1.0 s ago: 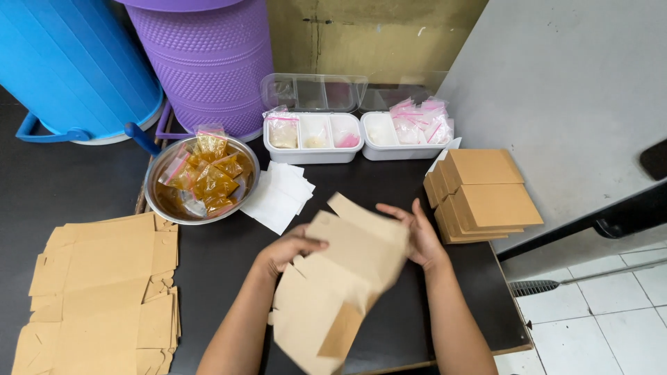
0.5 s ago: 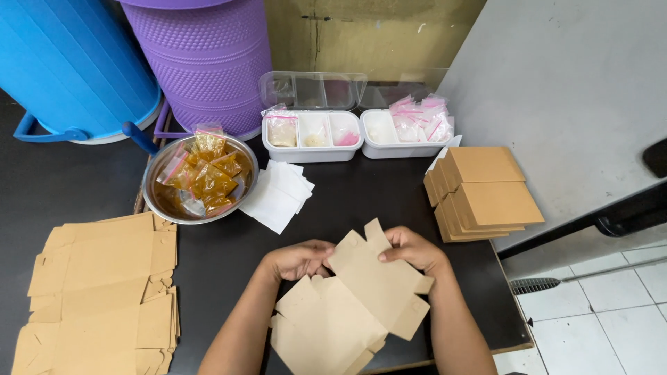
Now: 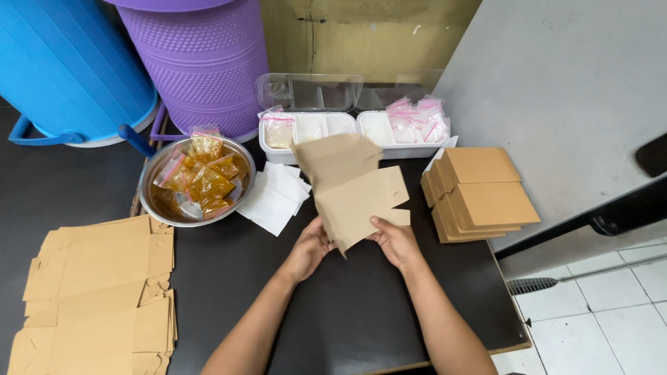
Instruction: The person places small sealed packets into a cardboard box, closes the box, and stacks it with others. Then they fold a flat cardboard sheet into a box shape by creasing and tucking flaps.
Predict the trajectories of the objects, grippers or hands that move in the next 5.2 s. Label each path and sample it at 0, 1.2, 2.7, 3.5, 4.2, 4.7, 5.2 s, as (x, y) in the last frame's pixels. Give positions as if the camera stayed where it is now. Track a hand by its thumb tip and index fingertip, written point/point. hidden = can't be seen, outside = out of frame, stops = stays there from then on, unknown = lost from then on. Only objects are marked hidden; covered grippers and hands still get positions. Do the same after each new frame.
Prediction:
flat brown cardboard box blank: (349, 190) (333, 187) (344, 208) (332, 213) (324, 207) (335, 218) (344, 229)
left hand: (324, 250)/(336, 214) (319, 215)/(315, 200) (331, 220)/(328, 204) (319, 212)/(317, 207) (309, 206)/(306, 203) (320, 210)/(320, 207) (335, 222)/(336, 216)
right hand: (375, 223)/(378, 214) (370, 223)/(370, 219) (376, 218)/(371, 217) (358, 228)/(359, 231) (359, 243)/(362, 243) (377, 225)/(369, 221) (365, 221)/(367, 224)

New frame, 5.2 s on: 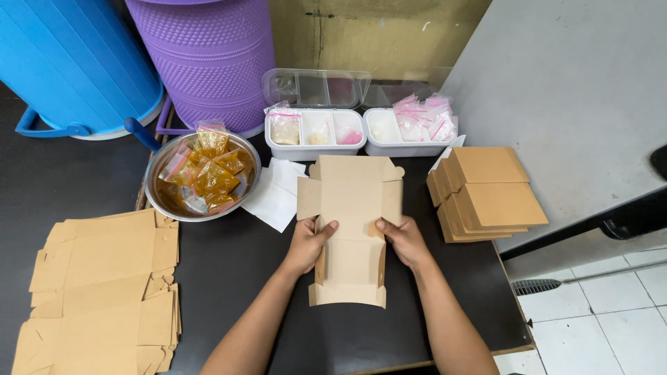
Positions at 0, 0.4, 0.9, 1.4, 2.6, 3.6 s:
flat brown cardboard box blank: (349, 227) (349, 226) (347, 230) (345, 252) (348, 254) (354, 268)
left hand: (340, 219)/(341, 214) (338, 218)/(338, 211) (320, 208)/(317, 197) (331, 218)/(324, 206) (328, 216)/(325, 214) (343, 229)/(338, 216)
right hand: (370, 219)/(372, 222) (372, 224)/(379, 233) (370, 230)/(375, 236) (387, 233)/(374, 221) (370, 228)/(372, 228) (392, 208)/(393, 220)

